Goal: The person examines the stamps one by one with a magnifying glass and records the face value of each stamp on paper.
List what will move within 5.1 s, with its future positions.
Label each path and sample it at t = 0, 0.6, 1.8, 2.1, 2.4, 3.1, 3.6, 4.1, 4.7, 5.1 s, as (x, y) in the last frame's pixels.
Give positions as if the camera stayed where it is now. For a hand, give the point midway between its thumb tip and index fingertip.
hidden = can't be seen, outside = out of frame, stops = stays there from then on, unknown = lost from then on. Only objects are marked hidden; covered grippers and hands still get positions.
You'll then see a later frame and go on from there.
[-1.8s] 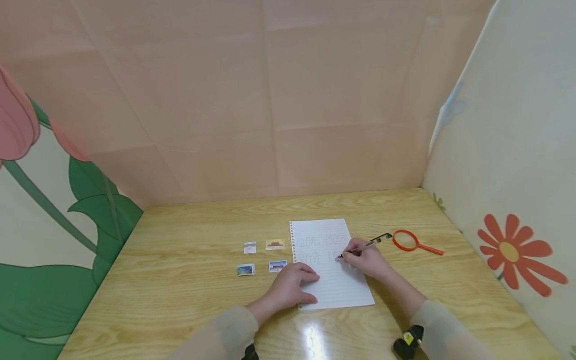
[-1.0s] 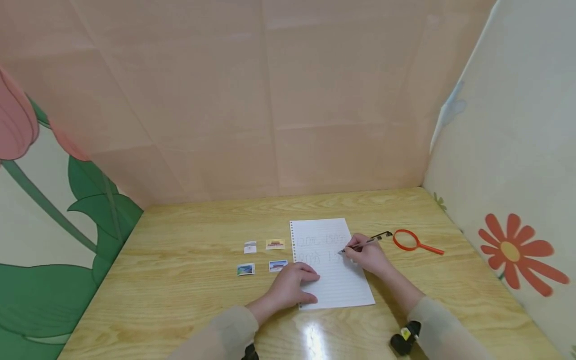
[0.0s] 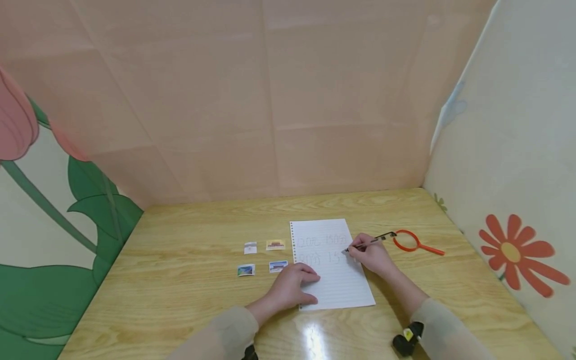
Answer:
black and clear pen: (370, 242) (373, 248) (372, 241) (375, 242) (381, 242) (374, 256) (378, 258) stops
right hand: (362, 250) (364, 258) (362, 249) (363, 247) (367, 244) (379, 238) (379, 239) (383, 235) (381, 237) (380, 240)

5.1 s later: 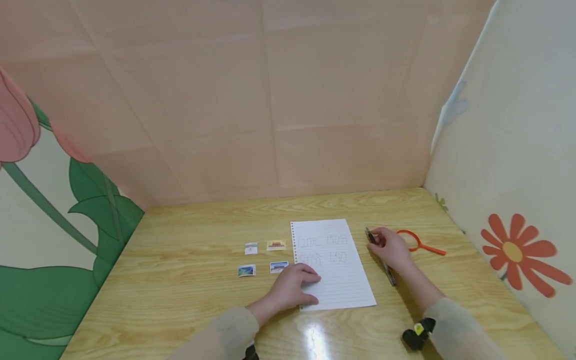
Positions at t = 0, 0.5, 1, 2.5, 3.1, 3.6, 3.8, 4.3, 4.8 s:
black and clear pen: (381, 257) (381, 258) (381, 257) (381, 257) (382, 258) (379, 249) (381, 245) (387, 235) (381, 242)
left hand: (331, 290) (330, 290) (323, 277) (294, 266) (329, 279) (333, 285) stops
right hand: (381, 240) (381, 241) (382, 238) (379, 237) (380, 239) (380, 228) (381, 225) (374, 230) (367, 243)

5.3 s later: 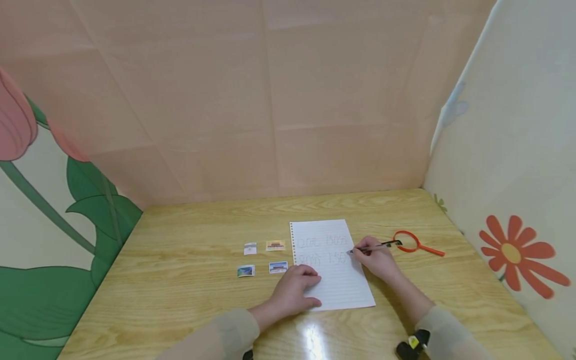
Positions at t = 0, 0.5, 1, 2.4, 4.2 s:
right hand: (367, 251) (367, 252) (372, 253) (372, 260) (382, 236)

